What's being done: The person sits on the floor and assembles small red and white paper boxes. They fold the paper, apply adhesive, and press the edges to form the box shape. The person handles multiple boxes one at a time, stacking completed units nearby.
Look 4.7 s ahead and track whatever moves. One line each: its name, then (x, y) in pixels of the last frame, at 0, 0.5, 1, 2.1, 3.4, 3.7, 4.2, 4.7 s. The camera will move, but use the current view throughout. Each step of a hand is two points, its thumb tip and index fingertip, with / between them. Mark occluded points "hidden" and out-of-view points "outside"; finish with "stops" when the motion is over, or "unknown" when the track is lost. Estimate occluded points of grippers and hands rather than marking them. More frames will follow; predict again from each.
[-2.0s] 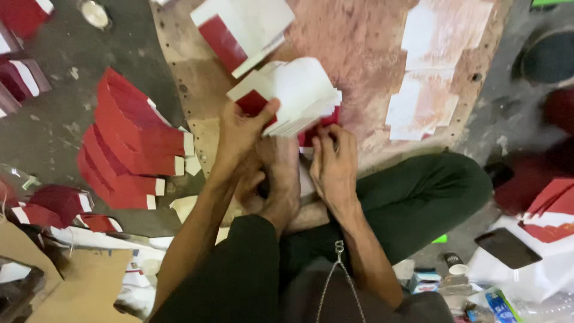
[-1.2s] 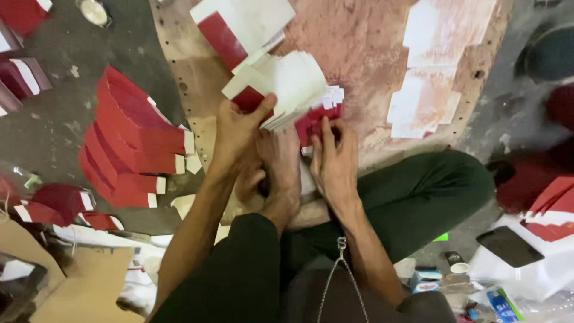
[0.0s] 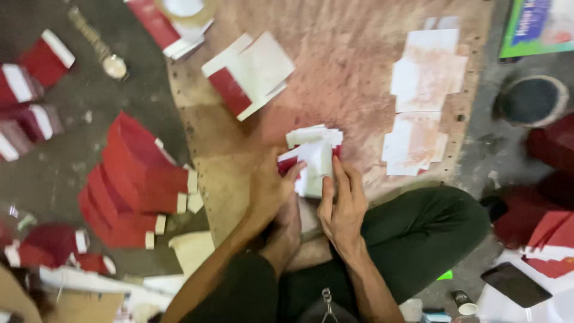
stack of red and white box blanks: (307, 167) (294, 149) (288, 148) (318, 164) (318, 161) (319, 151) (322, 167) (322, 167)
stack of red and white box blanks: (248, 74) (248, 74) (248, 74) (248, 74) (248, 74) (248, 74) (235, 83) (258, 124)
left hand: (291, 148)/(284, 136) (276, 147)/(265, 146) (282, 153)/(277, 150) (297, 161)/(293, 154) (308, 172)/(317, 148) (315, 174)/(317, 145) (257, 113)/(248, 97) (265, 135)/(263, 121)
right hand: (324, 165)/(325, 149) (306, 185)/(316, 168) (318, 187)/(324, 172) (329, 180)/(332, 165) (332, 181)/(328, 160) (341, 152)/(346, 137) (281, 90)/(300, 75) (304, 139)/(310, 125)

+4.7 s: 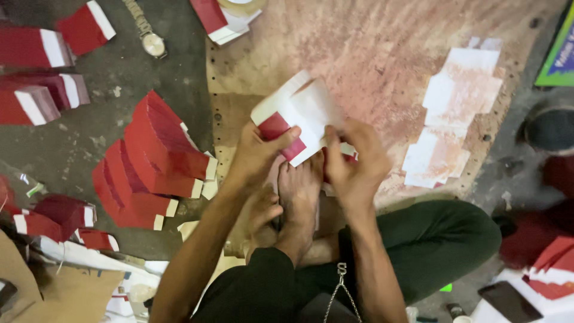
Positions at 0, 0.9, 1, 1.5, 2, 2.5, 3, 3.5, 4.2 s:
stack of red and white box blanks: (298, 117) (325, 160) (319, 164) (329, 159) (326, 160) (320, 154) (318, 151) (325, 153) (327, 144)
left hand: (290, 128)/(287, 115) (302, 171)/(303, 149) (290, 172)/(300, 144) (301, 165)/(308, 135) (299, 166)/(303, 141) (297, 177)/(298, 155) stops
right hand: (329, 135)/(337, 122) (328, 177)/(353, 161) (342, 204)/(368, 176) (346, 166)/(350, 151) (349, 170)/(352, 156) (346, 182)/(349, 173) (343, 191)/(345, 177) (341, 189)/(341, 177) (340, 180)/(342, 167)

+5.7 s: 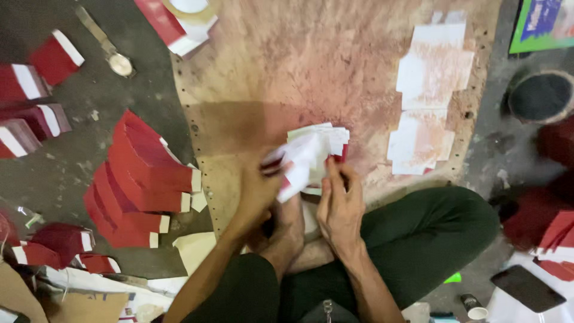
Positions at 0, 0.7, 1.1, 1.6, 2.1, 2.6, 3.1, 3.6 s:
stack of red and white box blanks: (298, 164) (297, 175) (303, 143) (293, 137) (305, 169) (292, 163) stops
left hand: (293, 162)/(285, 141) (290, 174)/(281, 151) (284, 175)/(276, 155) (281, 158)/(275, 150) (296, 168)/(286, 148) (290, 162)/(280, 141) (290, 168)/(279, 150) (295, 159)/(280, 139)
right hand: (324, 167)/(326, 152) (323, 180)/(324, 165) (317, 167)/(323, 149) (319, 175)/(320, 158) (323, 174)/(327, 158) (315, 167)/(318, 150) stops

